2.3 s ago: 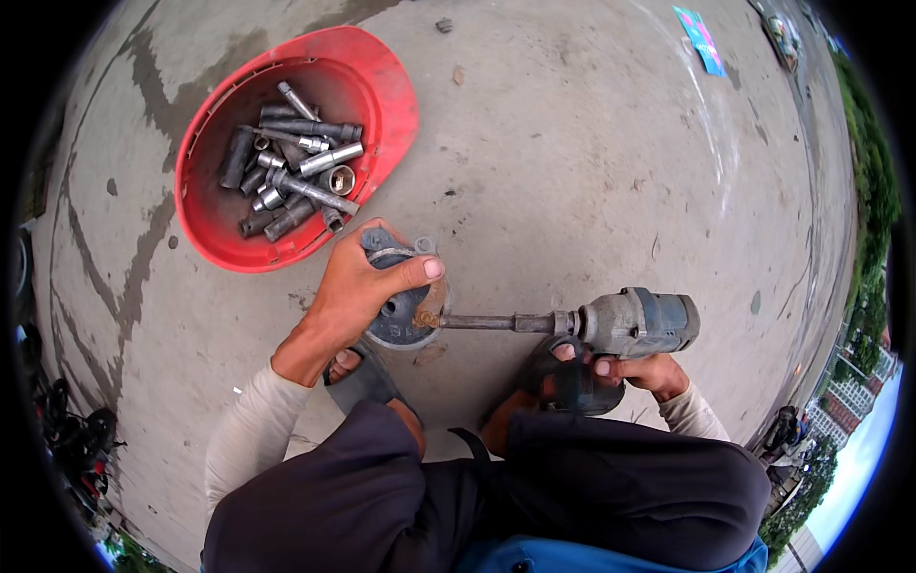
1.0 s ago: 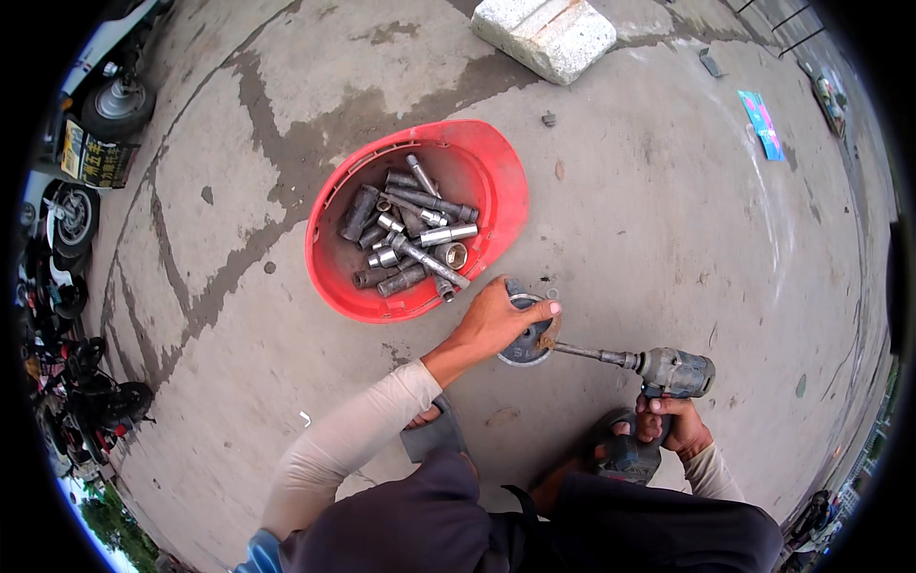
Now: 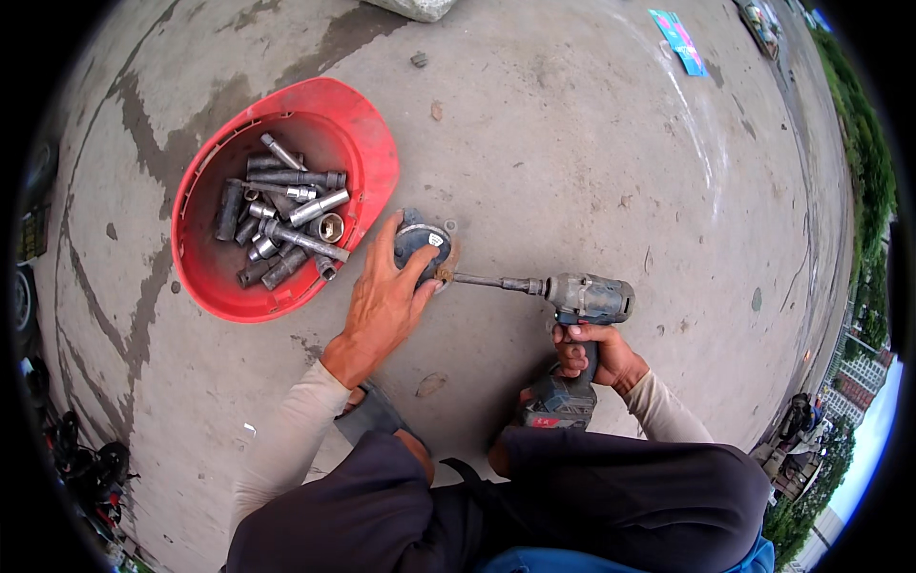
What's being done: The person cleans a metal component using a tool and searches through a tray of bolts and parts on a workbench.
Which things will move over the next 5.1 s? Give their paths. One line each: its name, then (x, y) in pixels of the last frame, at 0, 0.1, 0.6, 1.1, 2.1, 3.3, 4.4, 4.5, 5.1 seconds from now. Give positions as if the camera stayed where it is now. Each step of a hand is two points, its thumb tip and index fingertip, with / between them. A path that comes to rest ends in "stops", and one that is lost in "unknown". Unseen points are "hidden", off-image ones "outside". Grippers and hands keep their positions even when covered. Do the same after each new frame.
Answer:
round metal brake plate with rusty lever: (422, 254) (422, 254) (420, 275) (421, 277) (419, 282) (397, 275) (489, 340) stops
cordless impact wrench: (584, 309) (584, 310) (596, 309) (595, 310) (595, 313) (614, 317) (576, 341) stops
left hand: (434, 287)/(433, 246) (432, 284)/(432, 249) (431, 288)/(424, 258) (432, 291)/(423, 262) (432, 301)/(422, 264) (345, 250)/(425, 241) (488, 382)/(495, 318) (491, 382)/(505, 317) (480, 377)/(504, 320)
right hand: (572, 328)/(560, 339) (572, 328)/(560, 339) (580, 334)/(575, 343) (577, 337)/(578, 344) (576, 342)/(577, 345) (585, 333)/(588, 322) (553, 315)/(531, 291) (553, 313)/(535, 290) (541, 308)/(524, 298)

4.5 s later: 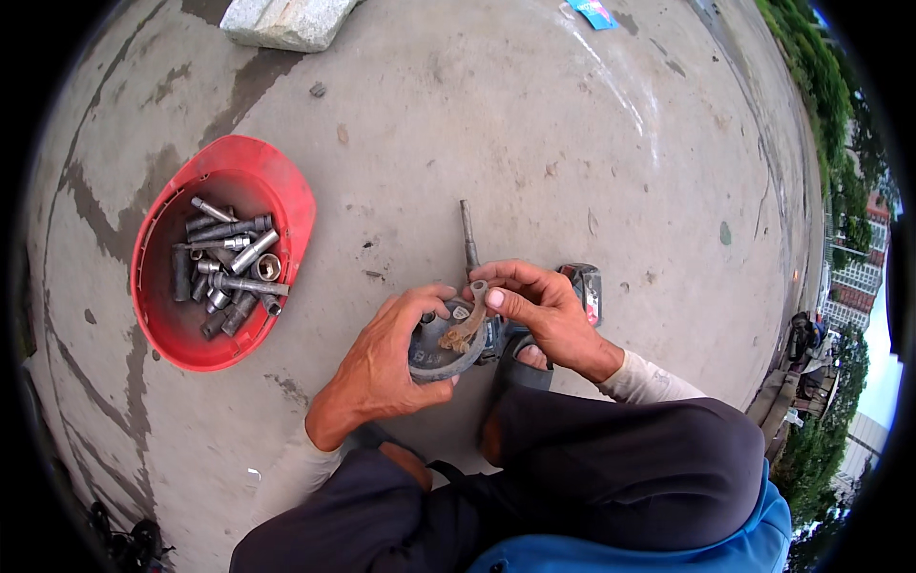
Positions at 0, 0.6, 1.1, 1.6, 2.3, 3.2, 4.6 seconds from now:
round metal brake plate with rusty lever: (444, 340) (443, 340) (436, 332) (413, 317) (379, 290) (377, 241) outside
cordless impact wrench: (510, 321) (510, 321) (510, 321) (503, 319) (502, 320) (569, 229) (581, 208)
left hand: (448, 379)/(445, 314) (441, 377)/(444, 317) (434, 366)/(439, 312) (415, 352)/(412, 296) (403, 329)/(372, 265) (382, 279)/(364, 230) (542, 27)/(487, 2)
right hand: (488, 298)/(470, 280) (480, 297)/(464, 291) (480, 289)/(463, 281) (495, 318)/(487, 282) (519, 339)/(507, 287) (566, 255)/(576, 210) (561, 241)/(579, 207)

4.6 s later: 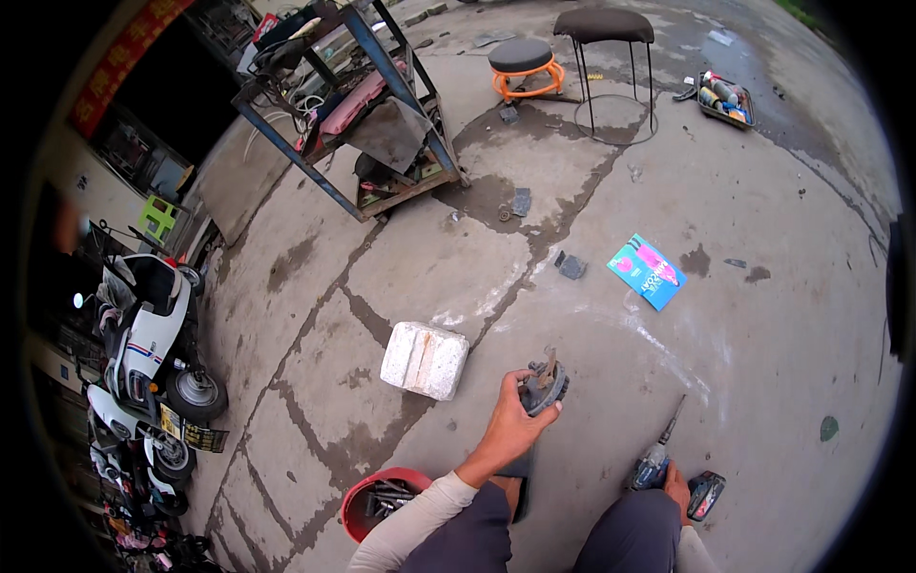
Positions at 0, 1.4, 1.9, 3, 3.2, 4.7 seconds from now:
round metal brake plate with rusty lever: (544, 388) (537, 318) (540, 330) (527, 260) (527, 260) hidden
cordless impact wrench: (661, 473) (691, 377) (649, 276) (631, 292) (627, 291) hidden
left hand: (559, 406)/(532, 378) (553, 355)/(538, 322) (551, 360)/(542, 340) (359, 99)/(353, 72) (323, 59)/(318, 41) (321, 43)/(313, 33)
right hand: (650, 495)/(673, 461) (680, 375)/(690, 337) (643, 278)/(647, 252) (625, 296)/(632, 280) (625, 295)/(630, 284) (357, 22)/(361, 26)

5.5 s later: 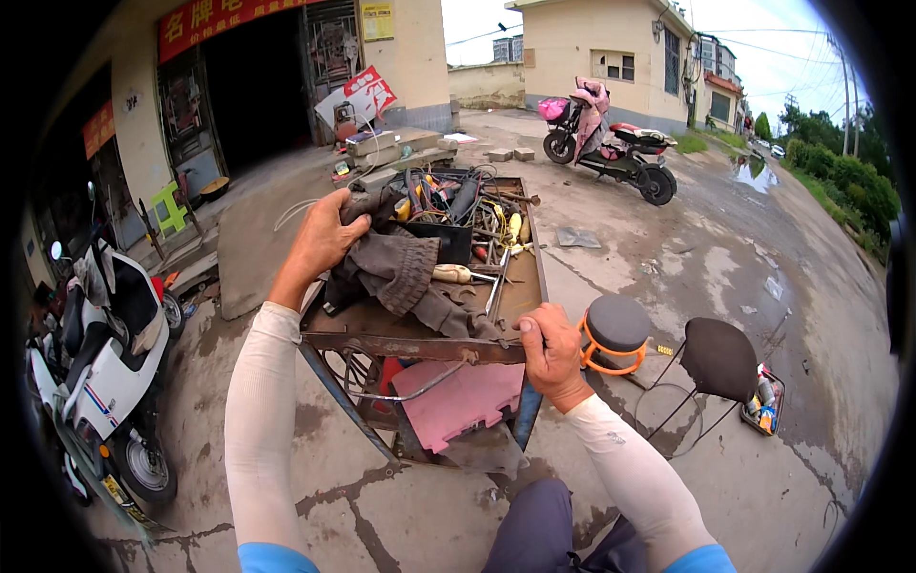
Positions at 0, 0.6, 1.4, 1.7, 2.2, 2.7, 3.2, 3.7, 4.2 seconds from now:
blue rusty metal tool cart: (437, 315) (437, 315) (412, 357) (419, 345) (416, 351) (399, 367) (405, 363) (404, 340) (393, 339)
dirty dark gray cloth: (398, 272) (455, 311) (162, 475) stops
left hand: (367, 222)/(346, 222) (459, 302)/(449, 284) (344, 429)/(335, 431) (341, 441)/(327, 449) (360, 391)/(344, 386) (284, 434)/(279, 430) (345, 415)/(336, 408) (267, 424)/(259, 424) (253, 430)/(247, 433)
right hand: (522, 322)/(522, 326) (525, 324)/(523, 330) (436, 394)/(453, 392) (436, 428)/(451, 411) (446, 373)/(467, 363) (361, 412)/(396, 406) (419, 388)/(446, 374) (340, 409)/(368, 406) (436, 454)/(481, 391)

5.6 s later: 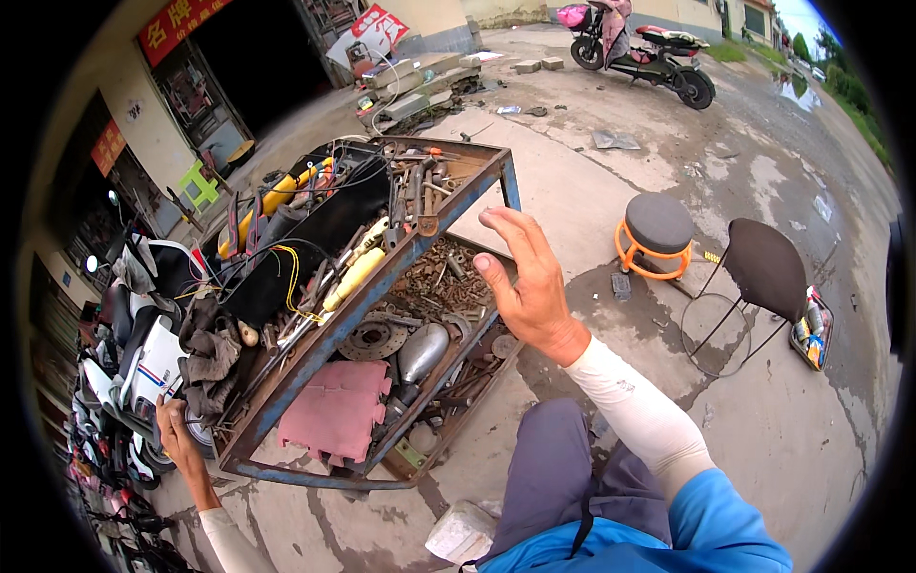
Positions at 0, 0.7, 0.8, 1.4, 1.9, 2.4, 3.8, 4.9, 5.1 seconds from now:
blue rusty metal tool cart: (365, 315) (355, 322) (348, 328) stops
rusty L-shaped socket wrench: hidden (398, 253) (398, 253) (391, 257) (361, 231) (392, 250) stops
left hand: (170, 411)/(176, 405) (255, 384)/(247, 363) (295, 341)/(295, 318) (377, 287)/(366, 273) (323, 283)/(324, 260) (316, 305)/(295, 266) (267, 398)/(264, 372) (320, 361)/(323, 319) (317, 355)/(317, 313)
right hand: (479, 261)/(489, 218) (451, 242)/(469, 228) (446, 242)/(466, 228) (438, 249)/(459, 230) (440, 250)/(461, 229) (441, 253)/(460, 230) (459, 239)/(475, 218) stops

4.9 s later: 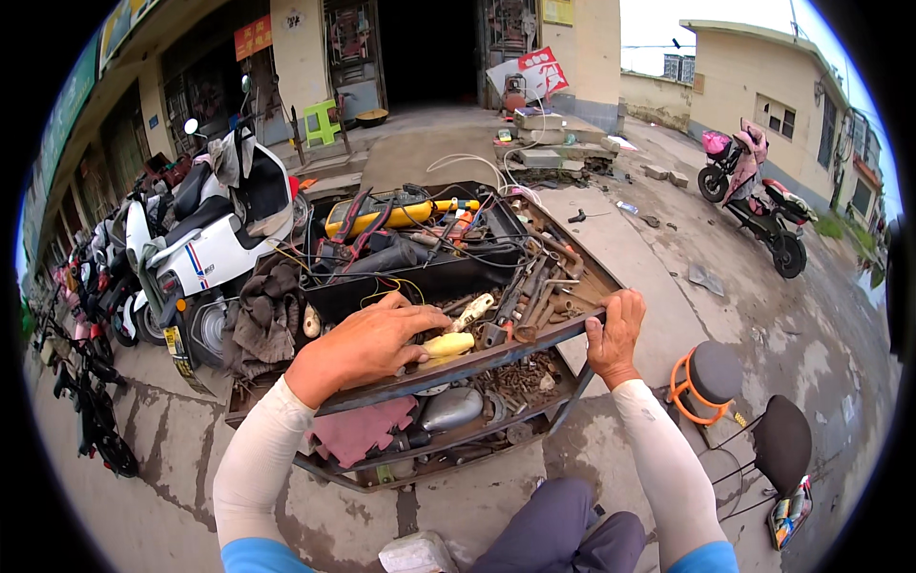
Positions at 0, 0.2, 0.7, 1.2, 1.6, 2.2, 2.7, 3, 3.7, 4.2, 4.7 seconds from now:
black plastic box of tools and wires: (412, 246) (412, 246) (412, 246) (413, 250) (424, 225) (335, 271) (323, 272) stops
left hand: (425, 360)/(449, 326) (423, 352)/(442, 316) (393, 338)/(392, 325) (383, 296)/(370, 279) (386, 226)/(369, 207) (258, 312)/(247, 295) (510, 340)/(511, 306) (498, 264)/(482, 257) (491, 259)/(497, 258) (505, 266)/(496, 262) (507, 267)/(498, 275)

